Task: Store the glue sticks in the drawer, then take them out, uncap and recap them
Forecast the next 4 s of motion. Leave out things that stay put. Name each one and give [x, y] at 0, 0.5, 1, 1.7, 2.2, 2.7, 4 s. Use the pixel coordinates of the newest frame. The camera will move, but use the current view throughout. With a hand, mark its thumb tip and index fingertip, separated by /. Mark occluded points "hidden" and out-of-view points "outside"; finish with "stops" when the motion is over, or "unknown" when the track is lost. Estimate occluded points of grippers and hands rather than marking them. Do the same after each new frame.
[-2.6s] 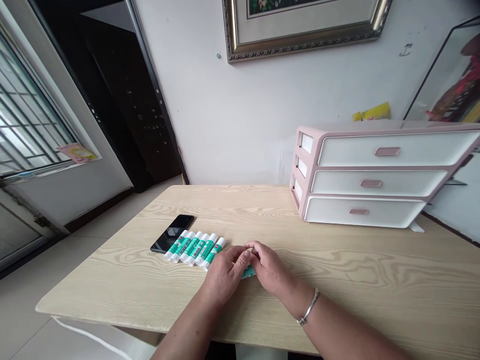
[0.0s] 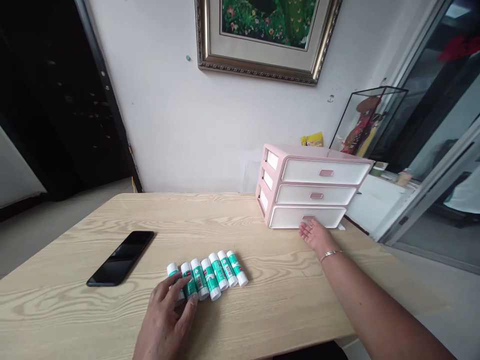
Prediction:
white drawer with pink handle: [307, 217] [308, 218] [318, 227] [322, 231] stops
green and white glue stick: [227, 269] [227, 269] [227, 269] [227, 269] [230, 263] [246, 248] hidden
green and white glue stick: [237, 268] [237, 268] [237, 268] [237, 268] [236, 260] [251, 246] hidden
left hand: [195, 295]/[191, 279] [195, 294]/[192, 282] [196, 295]/[194, 282] [194, 296]/[190, 281] [194, 296]/[193, 281] [195, 297]/[194, 283] [180, 286]/[177, 272]
right hand: [311, 219]/[308, 221] [309, 216]/[306, 218] [323, 231]/[320, 234] [241, 264]/[242, 256] [233, 271]/[229, 257] [252, 255]/[244, 234] [285, 214]/[284, 209]

